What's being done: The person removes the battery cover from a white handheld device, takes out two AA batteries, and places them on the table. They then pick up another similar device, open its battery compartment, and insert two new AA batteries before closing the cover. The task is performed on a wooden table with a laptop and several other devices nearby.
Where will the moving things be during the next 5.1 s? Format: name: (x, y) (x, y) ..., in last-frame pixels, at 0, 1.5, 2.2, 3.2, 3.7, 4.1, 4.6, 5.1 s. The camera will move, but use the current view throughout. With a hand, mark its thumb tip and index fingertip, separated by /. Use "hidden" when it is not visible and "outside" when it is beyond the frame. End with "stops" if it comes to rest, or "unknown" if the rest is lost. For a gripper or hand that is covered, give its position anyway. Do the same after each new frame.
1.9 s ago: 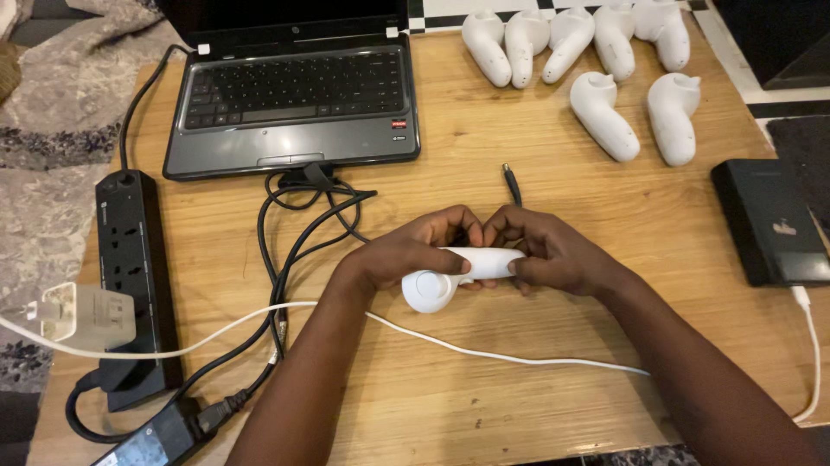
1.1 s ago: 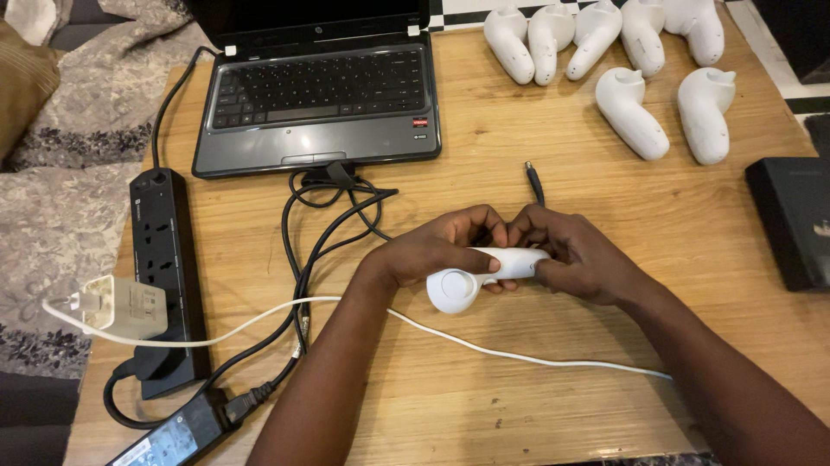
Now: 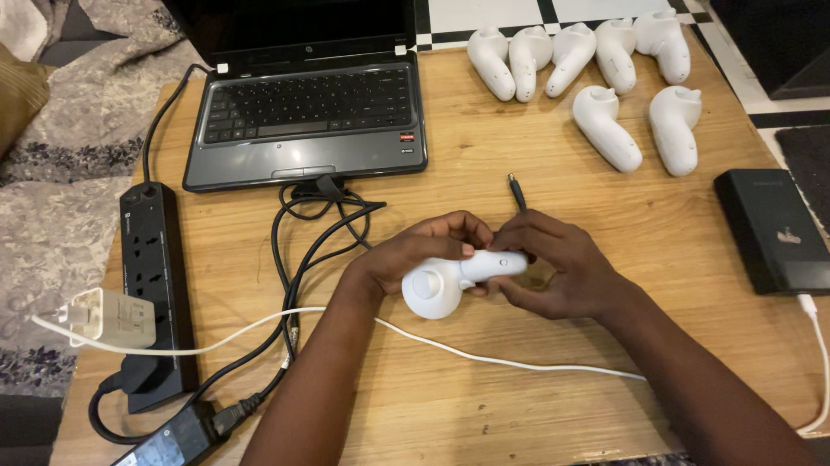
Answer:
white handheld controller body: (451, 280) (464, 278) (462, 281) (462, 285) stops
left hand: (468, 252)/(488, 241) (477, 262)/(488, 227) (475, 264)/(484, 222) (481, 269)/(489, 232) (481, 271)/(490, 233) (481, 267)/(488, 230) (487, 268)/(494, 240) (484, 268)/(487, 244)
right hand: (501, 287)/(494, 249) (503, 260)/(495, 244) (499, 270)/(492, 245) (499, 267)/(502, 255) (499, 268)/(495, 249) (509, 260)/(500, 248) stops

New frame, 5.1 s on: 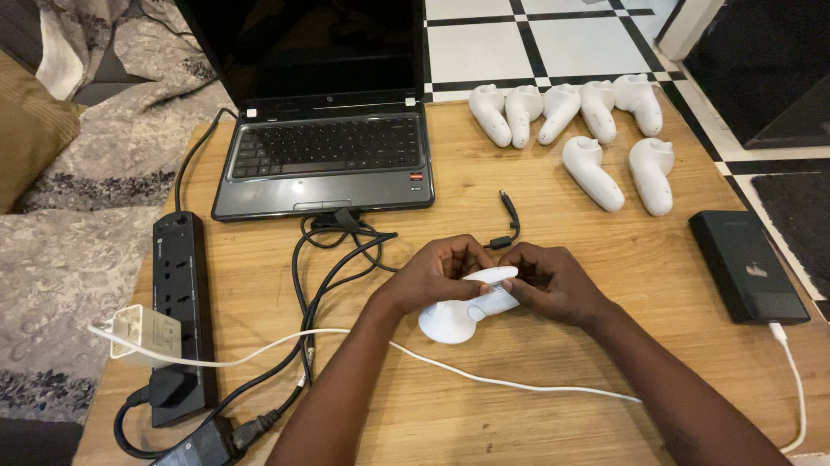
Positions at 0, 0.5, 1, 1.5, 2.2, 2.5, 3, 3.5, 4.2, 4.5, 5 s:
white handheld controller body: (466, 313) (465, 319) (474, 333) stops
white battery cover with holder: (490, 276) (491, 278) (493, 270) (498, 260) (500, 258) (501, 258) (499, 262) (498, 265) (503, 262) (502, 253) (495, 251)
white AA battery: hidden hidden (495, 285) (500, 272) (500, 269) (501, 269) (499, 274) (499, 276) (505, 271) (504, 263) (500, 259)
left hand: (485, 294)/(489, 272) (486, 298)/(492, 271) (485, 278)/(491, 257) (480, 280)/(494, 245) (476, 272)/(486, 241) (479, 278)/(488, 242) (479, 285)/(485, 250) (478, 286)/(483, 256) (481, 284)/(489, 254) (481, 279)/(483, 249) (481, 277)/(475, 248)
right hand: (505, 285)/(504, 277) (508, 288)/(505, 276) (509, 275)/(504, 270) (517, 261)/(507, 257) (518, 274)/(500, 243) (519, 274)/(499, 244) (519, 283)/(493, 252) (517, 283)/(492, 250) (498, 285)/(497, 252) (494, 275)/(510, 231) (492, 277)/(504, 231)

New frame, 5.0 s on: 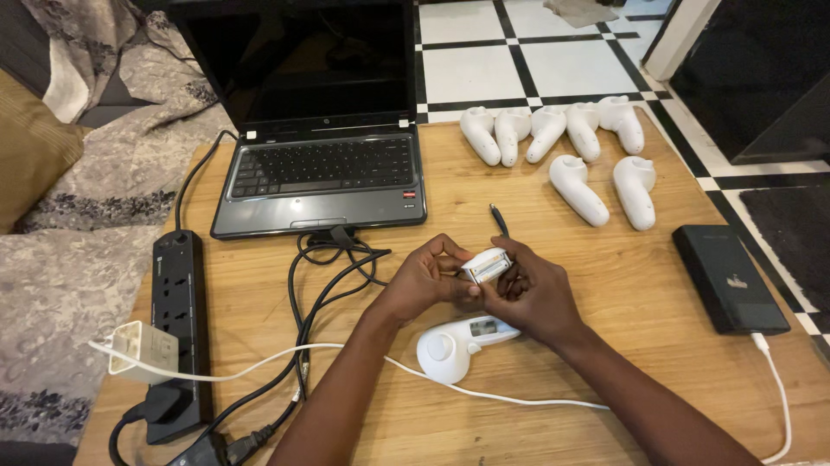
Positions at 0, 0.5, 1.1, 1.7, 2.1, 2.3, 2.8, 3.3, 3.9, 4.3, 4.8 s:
white AA battery: (492, 272) (492, 272) (491, 272) (491, 272) (489, 273) (485, 272) (477, 266) (475, 269) (474, 275) stops
left hand: (473, 290)/(467, 261) (474, 287)/(466, 265) (477, 287)/(469, 268) (479, 288)/(471, 268) (475, 284)/(467, 263) (463, 278)/(461, 254) (461, 268)/(458, 248) (463, 270)/(458, 249) (458, 276)/(458, 252) (456, 281)/(455, 253) (463, 278)/(457, 255)
right hand: (483, 290)/(495, 244) (485, 293)/(493, 234) (485, 296)/(492, 241) (487, 292)/(494, 238) (487, 289)/(492, 239) (487, 289)/(491, 234) (485, 290)/(477, 255) (485, 282)/(474, 261) stops

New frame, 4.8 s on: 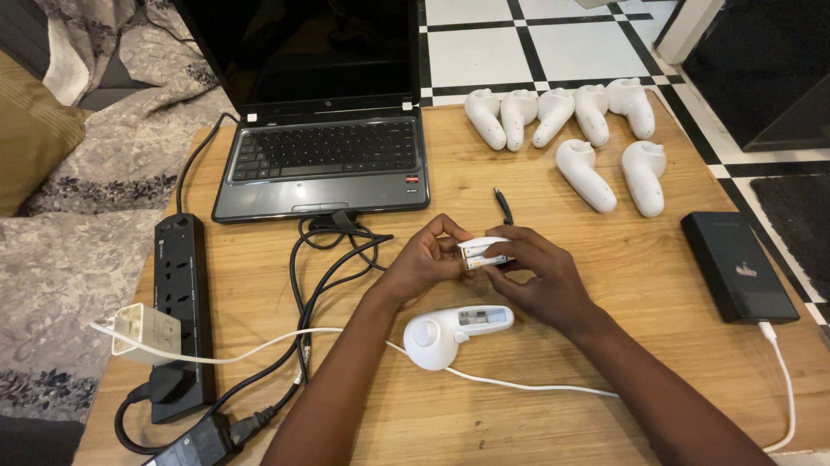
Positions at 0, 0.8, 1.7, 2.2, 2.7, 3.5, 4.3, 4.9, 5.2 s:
left hand: (471, 263)/(465, 240) (468, 257)/(459, 239) (476, 268)/(481, 223) (480, 273)/(480, 228) (479, 270)/(475, 232) stops
right hand: (487, 271)/(485, 250) (488, 268)/(500, 224) (488, 270)/(495, 222) (486, 273)/(494, 226) (486, 272)/(493, 229) (488, 274)/(492, 230) (500, 264)/(516, 251) (489, 273)/(497, 223) (485, 278)/(498, 226)

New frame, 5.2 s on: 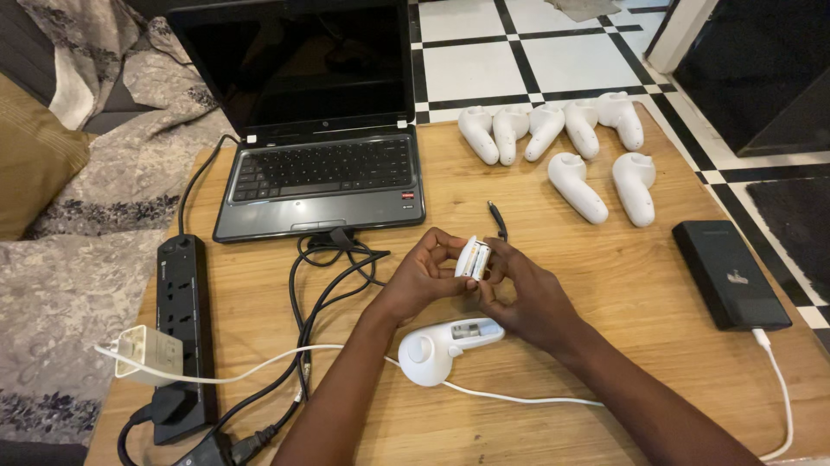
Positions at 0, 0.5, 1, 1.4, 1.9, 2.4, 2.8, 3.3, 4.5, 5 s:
right hand: (478, 292)/(488, 241) (480, 292)/(487, 241) (483, 291)/(486, 241) (478, 292)/(499, 293) (480, 286)/(499, 288) (476, 291)/(503, 292) (476, 289)/(497, 288) (473, 290)/(496, 285) (488, 284)/(472, 270) (488, 288)/(470, 271)

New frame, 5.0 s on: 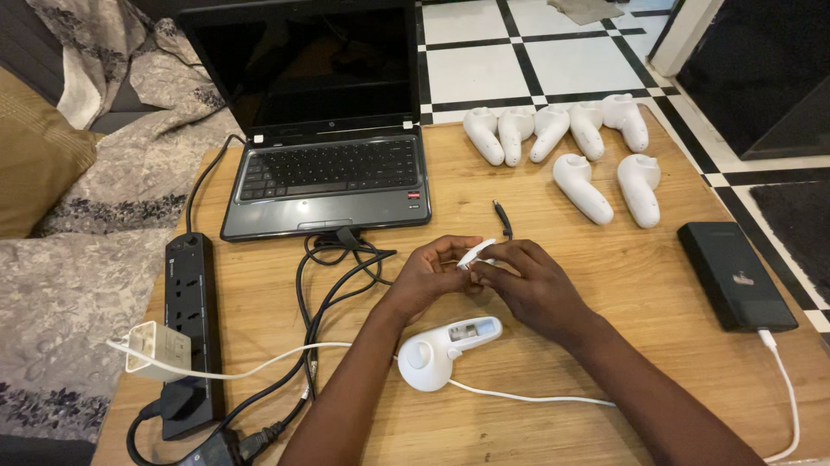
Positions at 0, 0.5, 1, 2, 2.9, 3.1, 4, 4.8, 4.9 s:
white AA battery: hidden hidden hidden (481, 260) (483, 266) (484, 264) (480, 273) (489, 271) (490, 278)
left hand: (473, 275)/(480, 244) (475, 281)/(483, 245) (471, 286)/(486, 247) (480, 282)/(478, 225) (479, 288)/(481, 238) (478, 290)/(479, 242) (468, 291)/(486, 235) (461, 280)/(475, 242) (462, 280)/(474, 245)
right hand: (492, 286)/(475, 269) (493, 283)/(482, 269) (491, 289)/(480, 267) (487, 288)/(490, 250) (487, 287)/(488, 253) (487, 287)/(490, 258) (489, 284)/(484, 261) (506, 277)/(493, 257) (511, 276)/(496, 257)

